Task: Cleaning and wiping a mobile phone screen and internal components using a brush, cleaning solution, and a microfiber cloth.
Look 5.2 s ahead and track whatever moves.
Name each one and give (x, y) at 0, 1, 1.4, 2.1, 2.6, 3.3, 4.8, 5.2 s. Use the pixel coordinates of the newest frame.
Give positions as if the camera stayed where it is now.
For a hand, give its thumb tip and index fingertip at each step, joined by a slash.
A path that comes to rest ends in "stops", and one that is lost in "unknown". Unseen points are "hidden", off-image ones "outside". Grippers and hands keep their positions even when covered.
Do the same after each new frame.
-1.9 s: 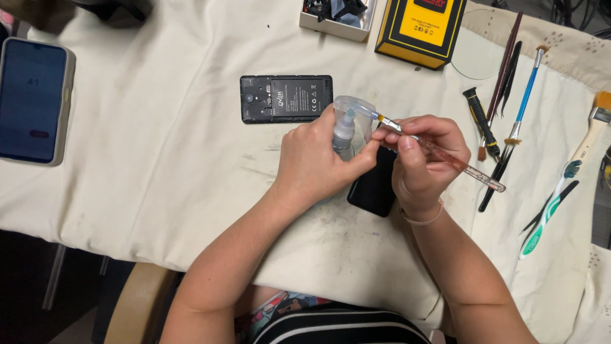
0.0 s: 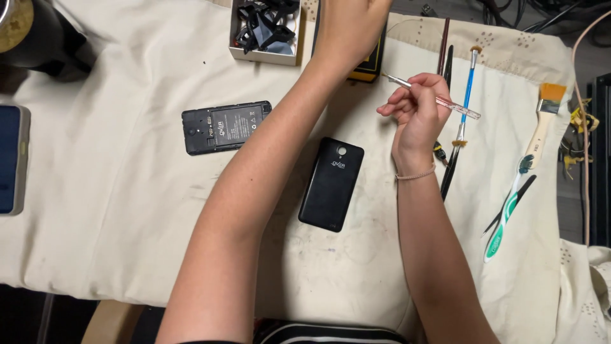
small brush with clear pink handle: (432, 97) (422, 97) (419, 92) (326, 125) (310, 157) (271, 169) (162, 117) (159, 120)
light blue microfiber cloth: (275, 34) hidden hidden (304, 106) (295, 116) (225, 135) (125, 89) (131, 91)
right hand: (415, 86)/(415, 80) (403, 87)/(402, 84) (409, 81)/(407, 79) (338, 111)/(344, 111) (320, 134)/(328, 135) (299, 154)/(307, 153) (205, 118)/(208, 122) (205, 119)/(207, 122)

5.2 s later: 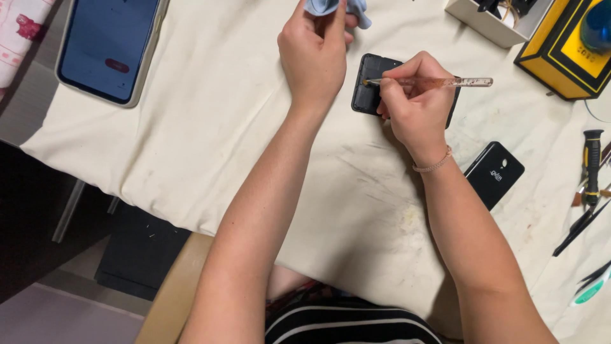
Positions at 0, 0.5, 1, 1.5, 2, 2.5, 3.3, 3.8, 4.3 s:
black smartphone with cracked screen: (380, 76) (380, 76) (403, 85) (400, 88) (399, 89) (359, 73) (423, 75) (415, 68) (429, 58)
black phone back cover: (491, 179) (491, 179) (491, 179) (483, 196) (486, 193) (417, 106) (453, 91) (442, 81) (453, 72)
small brush with clear pink handle: (428, 82) (432, 81) outside (580, 210) stops
light blue microfiber cloth: (336, 10) (333, 3) (365, 7) stops
left hand: (340, 0)/(343, 18) outside/(346, 15) (373, 60)/outside (370, 96)/(342, 1) (369, 137)/(348, 73) (366, 114)/(363, 54) (421, 78)/(413, 38) (400, 63)/(389, 73) (409, 54)/(384, 105)
right hand: (389, 77)/(394, 83) (393, 79)/(395, 85) (566, 130)/(555, 158) (469, 184)/(523, 179) (464, 193)/(506, 144) (410, 134)/(412, 71) (410, 102)/(475, 54) (438, 102)/(436, 135) (429, 108)/(410, 142)

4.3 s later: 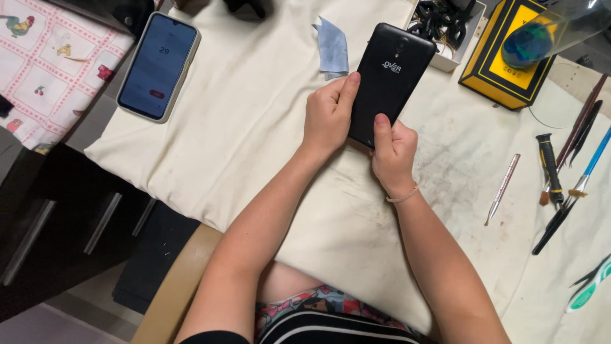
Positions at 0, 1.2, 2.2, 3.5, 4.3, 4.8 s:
black smartphone with cracked screen: (387, 84) (384, 113) (418, 136) (395, 126) (398, 124) (404, 132)
black phone back cover: (387, 84) (380, 118) hidden hidden hidden hidden
left hand: (353, 73)/(344, 113) (371, 93)/(356, 106) (417, 147)/(413, 132) (390, 130)/(387, 124) (400, 131)/(393, 114) (405, 137)/(401, 127)
right hand: (383, 116)/(375, 146) (399, 108)/(407, 96) (478, 112)/(431, 139) (395, 131)/(397, 128) (440, 118)/(441, 95) (423, 127)/(427, 120)

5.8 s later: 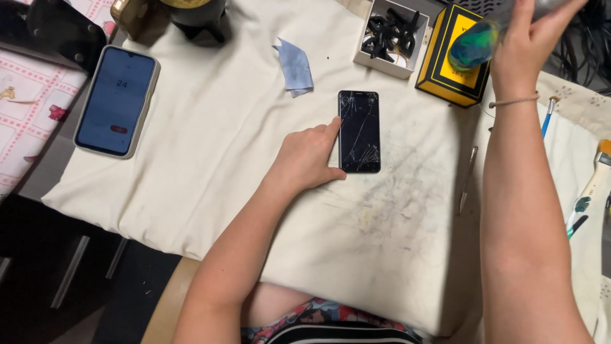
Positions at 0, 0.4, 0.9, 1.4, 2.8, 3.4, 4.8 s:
light blue microfiber cloth: (295, 67) (295, 67) (299, 62) (305, 60) (370, 99) (372, 99) (346, 143)
clear spray bottle of blue cleaner: (492, 33) (404, 188) (403, 188) (502, 45) (505, 52) stops
left hand: (343, 176)/(338, 121) (347, 175)/(338, 119) (317, 91)/(305, 67) (300, 86)/(303, 71) (349, 175)/(340, 101) (351, 175)/(338, 102) (346, 186)/(341, 101)
right hand: outside (393, 168)/(398, 146) (387, 169)/(386, 155) (552, 2)/(548, 22) (363, 115)/(362, 104) (364, 111)/(364, 98) (347, 159)/(340, 145)

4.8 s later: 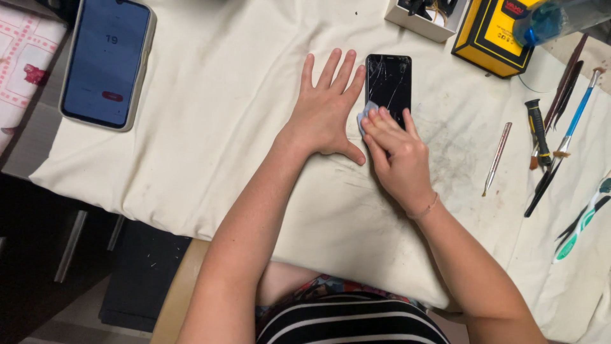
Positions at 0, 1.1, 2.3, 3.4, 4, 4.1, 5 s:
light blue microfiber cloth: (368, 117) (392, 123) (372, 53) (368, 75) (371, 80) (372, 86) (372, 125)
left hand: (363, 164)/(363, 66) (366, 160)/(366, 67) (370, 155)/(360, 66) stops
right hand: (369, 135)/(361, 119) (388, 141)/(383, 126) (366, 72)/(365, 58) (366, 86)/(362, 67) (379, 94)/(365, 81) (380, 103)/(365, 90) (386, 134)/(367, 122)

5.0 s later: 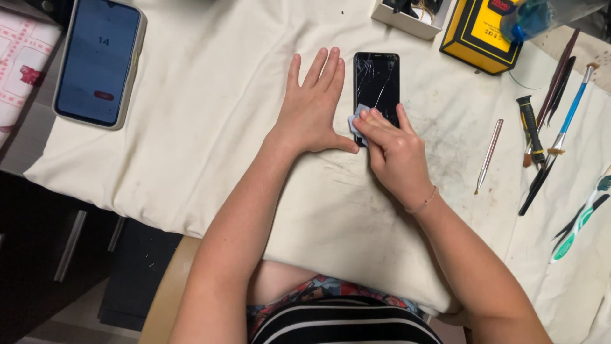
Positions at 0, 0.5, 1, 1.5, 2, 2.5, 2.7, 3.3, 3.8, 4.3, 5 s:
light blue microfiber cloth: (359, 122) (355, 64) (390, 57) (390, 52) (396, 94) (378, 129) (388, 117) (366, 134) (363, 73) (369, 50) (371, 113)
right hand: (373, 132)/(353, 120) (367, 76)/(350, 63) (398, 80)/(380, 61) (402, 81)/(382, 58) (406, 125)/(384, 100) (391, 157)/(370, 135) (391, 147)/(373, 124) (383, 160)/(357, 140) (380, 107)/(353, 81) (386, 82)/(360, 57) (382, 139)/(360, 119)

